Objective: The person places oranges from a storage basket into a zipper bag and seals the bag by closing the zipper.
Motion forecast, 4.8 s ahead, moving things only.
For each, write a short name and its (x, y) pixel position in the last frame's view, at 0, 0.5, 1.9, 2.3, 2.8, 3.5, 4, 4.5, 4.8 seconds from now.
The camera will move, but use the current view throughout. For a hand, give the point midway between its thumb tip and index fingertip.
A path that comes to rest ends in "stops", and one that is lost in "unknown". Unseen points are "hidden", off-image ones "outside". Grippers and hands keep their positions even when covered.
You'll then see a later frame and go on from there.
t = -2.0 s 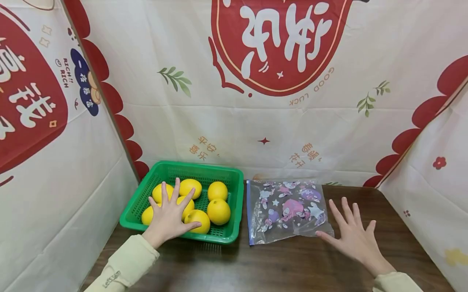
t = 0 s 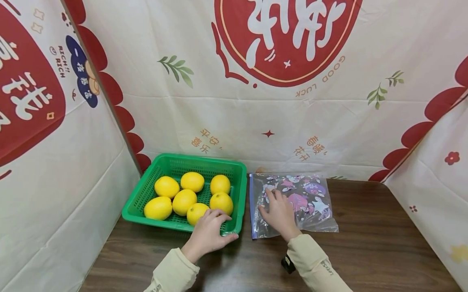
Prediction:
left hand: (242, 228) (244, 231) (244, 232) (244, 232) (244, 232) (244, 232) (244, 231) (249, 224) (254, 209)
right hand: (270, 197) (266, 201) (261, 216) (262, 219) (265, 218) (273, 212) (277, 211) stops

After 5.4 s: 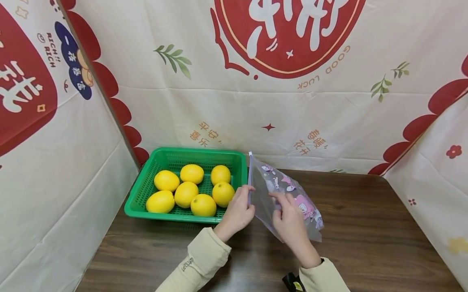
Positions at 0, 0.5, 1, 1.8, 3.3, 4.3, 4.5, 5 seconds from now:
clear zipper bag with cartoon print: (283, 200) (275, 196) (276, 205) (288, 209) (293, 207) stops
left hand: (261, 196) (255, 198) (256, 206) (272, 209) (215, 197) (217, 204) (217, 203) (214, 200)
right hand: (283, 202) (306, 195) (309, 203) (316, 203) (294, 203) stops

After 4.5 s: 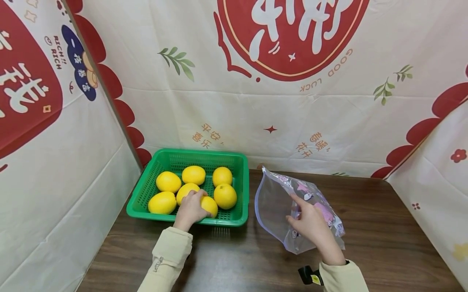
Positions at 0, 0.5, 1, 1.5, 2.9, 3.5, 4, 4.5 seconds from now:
clear zipper bag with cartoon print: (295, 209) (297, 210) (298, 209) (298, 208) (285, 207) (287, 205) stops
yellow orange: (206, 207) (205, 204) (205, 199) (230, 196) hidden hidden hidden hidden
left hand: (218, 205) (216, 201) (214, 195) (238, 193) (274, 205) (263, 198) (242, 180) (242, 186)
right hand: (297, 205) (298, 205) (301, 205) (302, 204) (301, 200) (300, 200) (305, 200) (305, 201)

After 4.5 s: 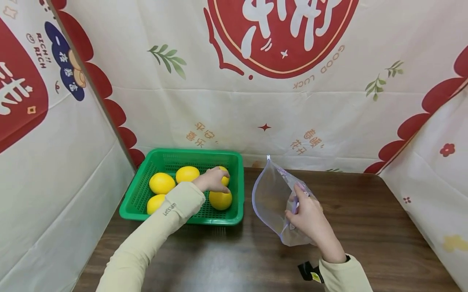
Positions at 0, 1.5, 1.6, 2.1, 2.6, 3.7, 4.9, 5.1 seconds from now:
yellow orange: (220, 198) (220, 198) (220, 198) (221, 200) (222, 196) (258, 189) (280, 208) (281, 210)
left hand: (237, 185) (239, 196) (238, 197) (236, 199) (235, 195) (268, 190) (273, 201) (274, 200)

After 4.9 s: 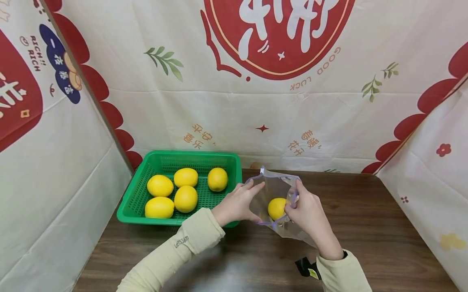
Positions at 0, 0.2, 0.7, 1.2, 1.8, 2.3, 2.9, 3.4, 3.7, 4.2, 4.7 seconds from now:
left hand: (271, 202) (272, 202) (249, 193) (199, 186) (174, 196) (172, 206) (170, 207) (172, 207) stops

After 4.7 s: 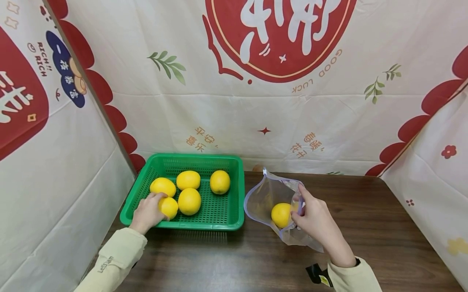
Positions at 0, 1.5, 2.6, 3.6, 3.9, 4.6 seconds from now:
yellow orange: (165, 208) (230, 191) (274, 204) (270, 215) (272, 217) (277, 221)
left hand: (175, 207) (240, 192) (283, 201) (254, 194) (223, 182) (197, 193)
right hand: (303, 198) (303, 197) (303, 191) (307, 188) (311, 187) (315, 190)

